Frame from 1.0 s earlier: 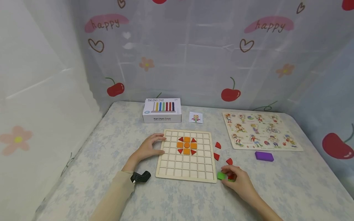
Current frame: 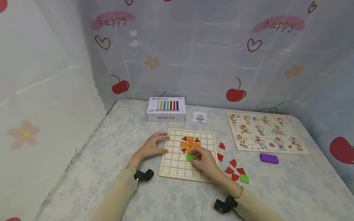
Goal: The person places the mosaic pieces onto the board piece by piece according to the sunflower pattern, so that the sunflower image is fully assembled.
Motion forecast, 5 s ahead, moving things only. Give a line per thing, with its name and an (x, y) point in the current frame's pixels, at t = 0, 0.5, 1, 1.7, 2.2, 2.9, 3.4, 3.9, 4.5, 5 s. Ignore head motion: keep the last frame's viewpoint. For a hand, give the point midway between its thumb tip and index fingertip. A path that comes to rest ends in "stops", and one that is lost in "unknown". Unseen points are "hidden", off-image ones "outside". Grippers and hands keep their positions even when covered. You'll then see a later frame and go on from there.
green square tile: (245, 179) (245, 179) (245, 178) (242, 180) (220, 170) (191, 165) stops
green square tile: (234, 186) (234, 186) (234, 186) (234, 186) (234, 186) (234, 186) (234, 186) (234, 185) (234, 185) (219, 177)
right hand: (192, 157) (205, 160) (240, 171) (241, 176) (219, 168) (190, 164) (190, 164) (212, 169) (235, 184) (220, 176)

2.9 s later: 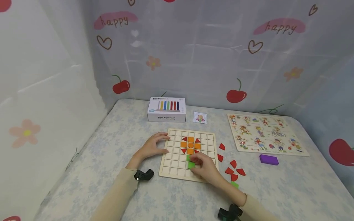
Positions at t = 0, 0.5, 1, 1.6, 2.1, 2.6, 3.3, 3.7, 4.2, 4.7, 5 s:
green square tile: (235, 185) (235, 185) (234, 185) (234, 185) (219, 177) (190, 173) stops
red quarter-circle tile: (222, 147) (222, 147) (222, 147) (222, 147) (222, 147) (222, 147) (222, 147) (222, 147) (222, 146) (213, 147) (198, 159)
right hand: (190, 164) (190, 164) (212, 169) (235, 185) (220, 176) (191, 173) (191, 171) (214, 148) (222, 145) (212, 146) (198, 157)

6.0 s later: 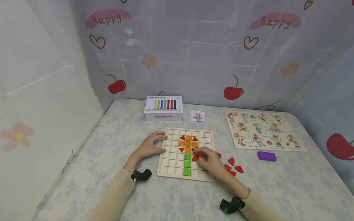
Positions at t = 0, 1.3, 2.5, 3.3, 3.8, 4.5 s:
red quarter-circle tile: (231, 161) (231, 161) (205, 158) stops
right hand: (196, 157) (231, 159) (203, 157) (229, 154) (237, 166) (236, 165)

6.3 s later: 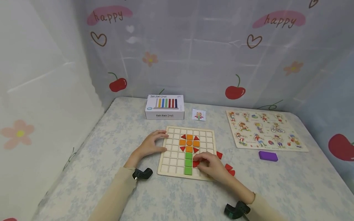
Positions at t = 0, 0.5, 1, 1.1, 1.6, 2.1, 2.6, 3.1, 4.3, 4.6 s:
red quarter-circle tile: (220, 155) (220, 155) (220, 154) (221, 152) (221, 153) (222, 153) (214, 151) (184, 153) (181, 155) (181, 155)
right hand: (198, 161) (220, 152) (220, 152) (221, 151) (221, 152) (220, 150) (213, 148) (182, 153) (194, 156) (217, 159)

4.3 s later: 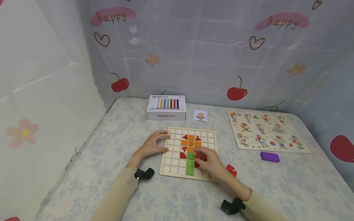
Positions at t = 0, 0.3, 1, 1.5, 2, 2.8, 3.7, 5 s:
red quarter-circle tile: (230, 168) (228, 166) (224, 163) (223, 164) (223, 161) (176, 154) stops
red quarter-circle tile: (234, 174) (234, 174) (234, 174) (234, 174) (234, 174) (234, 174) (234, 174) (225, 172)
right hand: (196, 156) (219, 160) (226, 161) (224, 161) (223, 159) (176, 152) (194, 149) (227, 169)

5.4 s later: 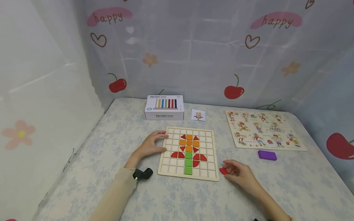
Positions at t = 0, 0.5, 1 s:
red quarter-circle tile: (223, 171) (197, 163) (181, 161)
right hand: (224, 169) (199, 161) (181, 160)

